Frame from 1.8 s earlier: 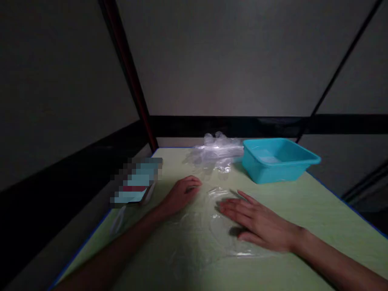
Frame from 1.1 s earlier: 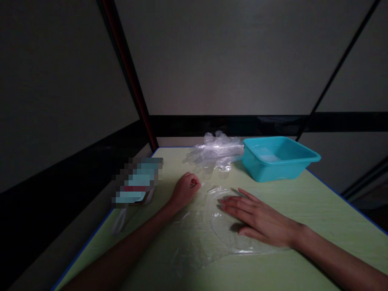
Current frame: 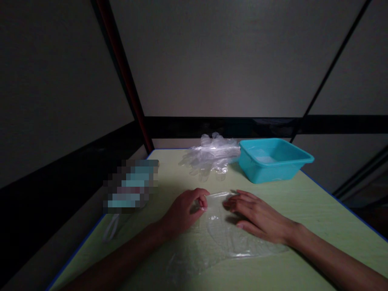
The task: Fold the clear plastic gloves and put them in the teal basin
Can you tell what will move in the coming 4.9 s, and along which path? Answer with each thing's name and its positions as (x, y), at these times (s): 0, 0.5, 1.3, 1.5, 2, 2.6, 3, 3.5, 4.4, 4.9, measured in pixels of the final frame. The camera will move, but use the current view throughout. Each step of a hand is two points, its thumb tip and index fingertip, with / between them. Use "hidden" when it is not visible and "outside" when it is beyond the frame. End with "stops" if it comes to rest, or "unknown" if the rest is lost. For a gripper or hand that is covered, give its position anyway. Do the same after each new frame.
left hand: (202, 208)/(208, 200) (204, 212)/(213, 204) (208, 212)/(217, 203) (208, 212)/(217, 202) (204, 206)/(211, 194) (208, 214)/(216, 204) (208, 213)/(216, 199) (207, 212)/(213, 196) (213, 223)/(220, 199) unknown
right hand: (236, 228)/(226, 213) (233, 228)/(223, 205) (232, 226)/(223, 206) (232, 224)/(223, 204) (233, 218)/(224, 195) (234, 224)/(224, 206) (234, 224)/(224, 206) (231, 226)/(221, 202) (230, 223)/(221, 200) (231, 221)/(222, 200)

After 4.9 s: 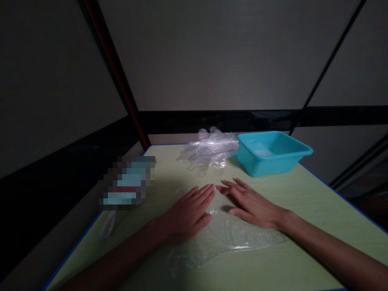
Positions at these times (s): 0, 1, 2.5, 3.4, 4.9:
clear plastic glove: (215, 221) (215, 219) (214, 221) (212, 212) (210, 214)
right hand: (229, 215)/(220, 195) (230, 210)/(222, 192) (238, 210)/(227, 198) (249, 197)/(249, 206) (268, 210)/(273, 219)

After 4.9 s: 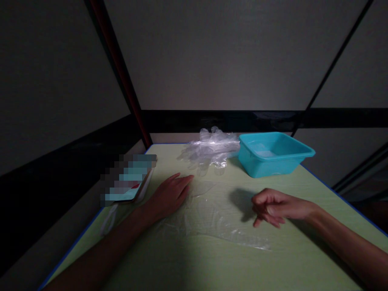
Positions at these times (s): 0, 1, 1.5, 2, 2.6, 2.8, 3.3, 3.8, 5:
clear plastic glove: (209, 213) (218, 211) (227, 211) (229, 213) (229, 215) (229, 216) (226, 217) (224, 215) (223, 222)
left hand: (189, 187)/(194, 179) (187, 185)/(192, 177) (197, 195)/(203, 184) (208, 208)/(208, 187) (203, 207)/(207, 186) (201, 207)/(207, 185) (220, 256)/(233, 214) outside/(255, 270) (191, 186)/(194, 172)

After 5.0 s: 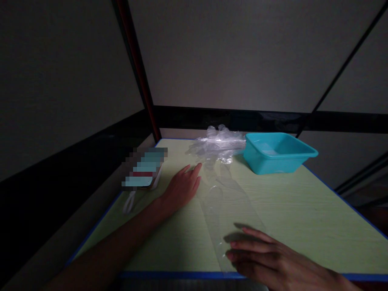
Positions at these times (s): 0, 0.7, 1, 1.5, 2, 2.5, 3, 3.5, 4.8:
clear plastic glove: (229, 209) (221, 207) (220, 208) (220, 206) stops
left hand: (199, 177)/(202, 166) (201, 179)/(202, 164) (201, 180)/(200, 165) (212, 209)/(207, 168) (214, 217)/(208, 172) (216, 219)/(208, 173) (220, 216)/(219, 184) (223, 219)/(222, 190) (186, 157)/(208, 164)
right hand: outside/(231, 273) (224, 263)/(209, 235) (228, 212)/(224, 177) (230, 218)/(228, 176) (232, 219)/(228, 177) (233, 218)/(228, 175) (230, 214)/(223, 178) (228, 214)/(220, 181) (249, 176)/(235, 177)

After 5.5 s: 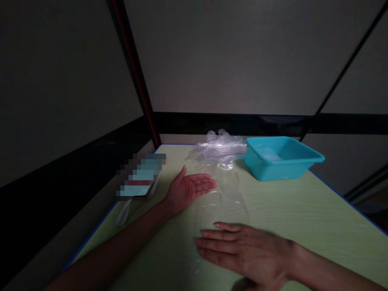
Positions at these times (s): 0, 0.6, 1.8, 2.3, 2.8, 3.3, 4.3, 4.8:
left hand: (188, 166)/(210, 178) (192, 168)/(214, 181) (204, 176)/(223, 178) (204, 177)/(226, 180) (198, 169)/(231, 190) (207, 176)/(236, 200) (232, 254)/(247, 219) (233, 279)/(253, 236)
right hand: outside/(200, 255) outside/(196, 266) (250, 185)/(233, 196) (246, 192)/(232, 200) (254, 275)/(254, 275) outside/(274, 288) outside (275, 269)/(279, 278)

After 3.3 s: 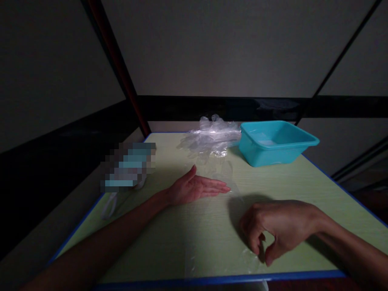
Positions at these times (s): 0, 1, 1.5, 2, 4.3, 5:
left hand: (198, 163)/(228, 186) (223, 239)/(239, 203) (224, 260)/(244, 220) (225, 252)/(245, 219) (221, 237)/(233, 220) (222, 254)/(244, 225)
right hand: (269, 269)/(263, 264) (270, 266)/(275, 272) (264, 248)/(267, 256) (259, 235)/(260, 242) (208, 211)/(205, 219) (237, 182)/(241, 186)

